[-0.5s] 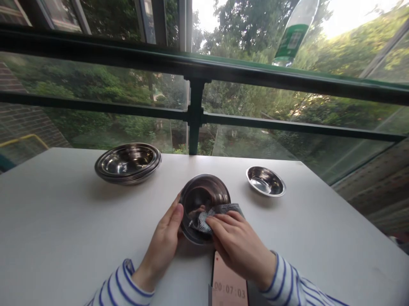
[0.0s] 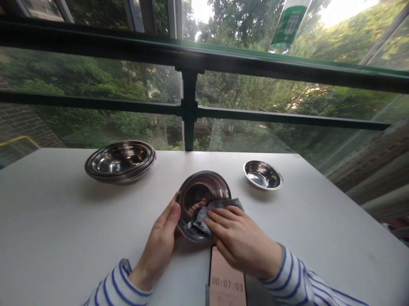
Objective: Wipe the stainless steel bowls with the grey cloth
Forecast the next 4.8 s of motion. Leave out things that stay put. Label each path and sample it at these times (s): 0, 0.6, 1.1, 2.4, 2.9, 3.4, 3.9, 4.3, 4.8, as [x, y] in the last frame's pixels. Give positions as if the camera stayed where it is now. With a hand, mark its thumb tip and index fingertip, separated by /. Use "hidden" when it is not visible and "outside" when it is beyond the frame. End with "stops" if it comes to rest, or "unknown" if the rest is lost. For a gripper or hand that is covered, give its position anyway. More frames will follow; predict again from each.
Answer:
medium stainless steel bowl: [203, 206] [204, 202] [203, 199] [202, 200] [203, 201] [210, 196] [208, 195] [201, 200] [201, 201]
grey cloth: [212, 212] [202, 213] [193, 212] [199, 213] [207, 212] [194, 206] [190, 206] [206, 207] [208, 207]
left hand: [179, 203]/[183, 189] [179, 198]/[183, 186] [178, 198]/[183, 187] [182, 194]/[186, 184] [182, 193]/[186, 184] [187, 197]/[195, 185] [186, 200]/[191, 185] [179, 194]/[188, 185] [178, 193]/[189, 189]
right hand: [211, 241]/[198, 224] [203, 241]/[189, 219] [197, 242]/[184, 218] [202, 239]/[187, 220] [203, 237]/[189, 223] [198, 227]/[188, 206] [194, 232]/[183, 206] [211, 231]/[195, 219] [210, 231]/[197, 223]

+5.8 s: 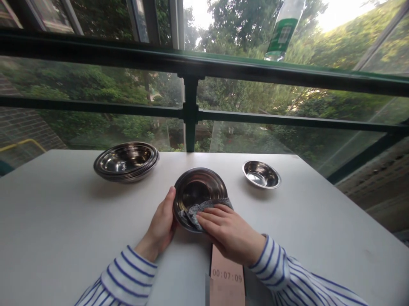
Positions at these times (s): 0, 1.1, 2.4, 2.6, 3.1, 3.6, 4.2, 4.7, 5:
medium stainless steel bowl: [200, 200] [202, 196] [199, 202] [202, 201] [200, 209] [200, 208] [199, 205] [198, 208] [194, 200]
grey cloth: [204, 208] [204, 206] [198, 215] [197, 214] [213, 192] [205, 205] [199, 222] [185, 179] [208, 194]
left hand: [178, 188]/[189, 184] [181, 191]/[188, 181] [176, 187]/[189, 187] [177, 188]/[193, 188] [180, 189]/[191, 193] [178, 189]/[189, 193] [177, 189]/[188, 191] [176, 190]/[187, 190] [169, 188]/[181, 190]
right hand: [204, 233]/[192, 221] [208, 227]/[195, 216] [202, 238]/[187, 231] [200, 238]/[185, 228] [214, 210]/[206, 206] [209, 209]/[209, 212] [210, 218]/[196, 224] [186, 187]/[174, 183] [213, 189]/[203, 184]

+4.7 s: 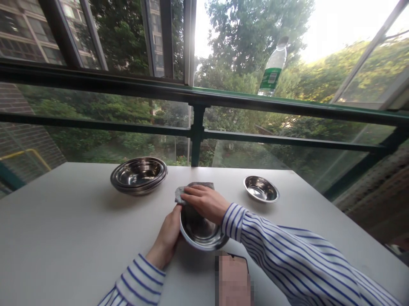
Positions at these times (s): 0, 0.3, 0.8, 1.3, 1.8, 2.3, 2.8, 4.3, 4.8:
medium stainless steel bowl: [204, 221] [199, 213] [200, 211] [199, 209] [206, 207] [206, 205] [205, 211] [201, 203] [201, 205]
grey cloth: [192, 192] [213, 207] [208, 231] [199, 233] [180, 219] [187, 218] [194, 199] [179, 216] [205, 222]
left hand: [183, 202]/[192, 203] [177, 200]/[186, 203] [175, 199]/[186, 201] [180, 202]/[194, 203] [183, 206]/[196, 203] [188, 205]/[200, 206] [190, 202]/[199, 203] [191, 211]/[195, 203] [188, 205]/[193, 201]
right hand: [193, 200]/[182, 195] [217, 202]/[208, 197] [208, 241]/[200, 228] [206, 238]/[195, 226] [184, 223]/[179, 208] [184, 209]/[179, 205] [190, 189]/[186, 190] [189, 220]/[183, 220] [208, 228]/[202, 223]

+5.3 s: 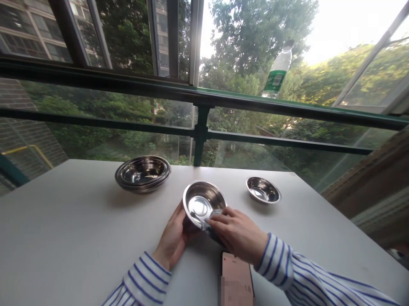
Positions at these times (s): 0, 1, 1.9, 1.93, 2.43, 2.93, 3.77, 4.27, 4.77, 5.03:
medium stainless steel bowl: [204, 205] [207, 211] [203, 204] [203, 205] [204, 206] [202, 204] [203, 204] [219, 192] [225, 191] [227, 191]
grey cloth: [214, 224] [232, 209] [192, 219] [193, 219] [234, 216] [235, 235] [240, 233] stops
left hand: [192, 205]/[195, 198] [190, 205]/[197, 203] [185, 201]/[199, 202] [186, 201]/[199, 203] [185, 202]/[191, 198] [183, 199]/[188, 196] [183, 202]/[185, 194] [194, 192]/[200, 189] [204, 188]/[209, 187] [205, 187]/[211, 188]
right hand: [214, 231]/[206, 226] [224, 198]/[217, 194] [196, 226]/[184, 225] [198, 229]/[186, 228] [242, 216]/[228, 210] [244, 232]/[232, 226] [227, 209]/[220, 207] [240, 201]/[231, 192] unknown

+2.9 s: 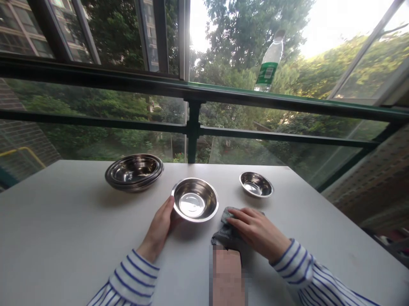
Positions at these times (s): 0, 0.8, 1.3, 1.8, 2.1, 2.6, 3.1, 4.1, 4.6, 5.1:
medium stainless steel bowl: [195, 201] [196, 201] [211, 189] [219, 187] [221, 187] [223, 192] stops
small stainless steel bowl: [256, 185] [256, 185] [256, 185] [256, 185] [256, 185] [256, 185] [256, 185] [247, 171] [226, 170] [219, 177]
left hand: [177, 197]/[182, 193] [177, 199]/[179, 191] [188, 189]/[194, 186] [199, 185]/[204, 184] [200, 184]/[205, 185] [200, 172]/[197, 175] [235, 172]/[231, 179] [232, 162]/[231, 169] [207, 166]/[205, 165] [206, 170]/[208, 173]
right hand: [238, 226]/[226, 221] [221, 205]/[215, 203] [233, 196]/[225, 188] unknown

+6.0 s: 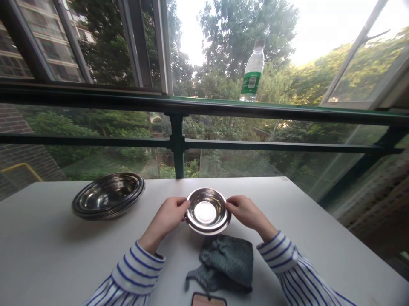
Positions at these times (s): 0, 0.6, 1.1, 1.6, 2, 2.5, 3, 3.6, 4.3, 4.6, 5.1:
medium stainless steel bowl: [208, 218] [208, 218] [208, 218] [207, 213] [207, 213] [208, 213] [216, 206] [240, 203] stops
small stainless steel bowl: [207, 208] [207, 209] [208, 210] [207, 211] [207, 211] [208, 210] [216, 205] [240, 200] stops
grey cloth: [226, 263] [226, 263] [226, 263] [226, 263] [226, 263] [226, 263] [226, 263] [226, 263] [226, 263] [226, 263] [220, 243]
left hand: [193, 201]/[195, 210] [194, 202]/[194, 213] [193, 204]/[193, 213] [189, 202]/[189, 212] [190, 204]/[190, 212] [190, 205]/[192, 209] [195, 203]/[200, 205] [221, 200]/[225, 205] [209, 211]/[206, 208] [205, 233]/[201, 224] [201, 242]/[198, 228]
right hand: [226, 204]/[225, 212] [226, 204]/[224, 211] [227, 205]/[225, 210] [228, 204]/[226, 201] [227, 205]/[225, 201] [227, 205]/[225, 204] [236, 198]/[231, 195] [259, 199]/[252, 196] [250, 215]/[245, 211] [236, 238]/[233, 223] [235, 227]/[230, 224]

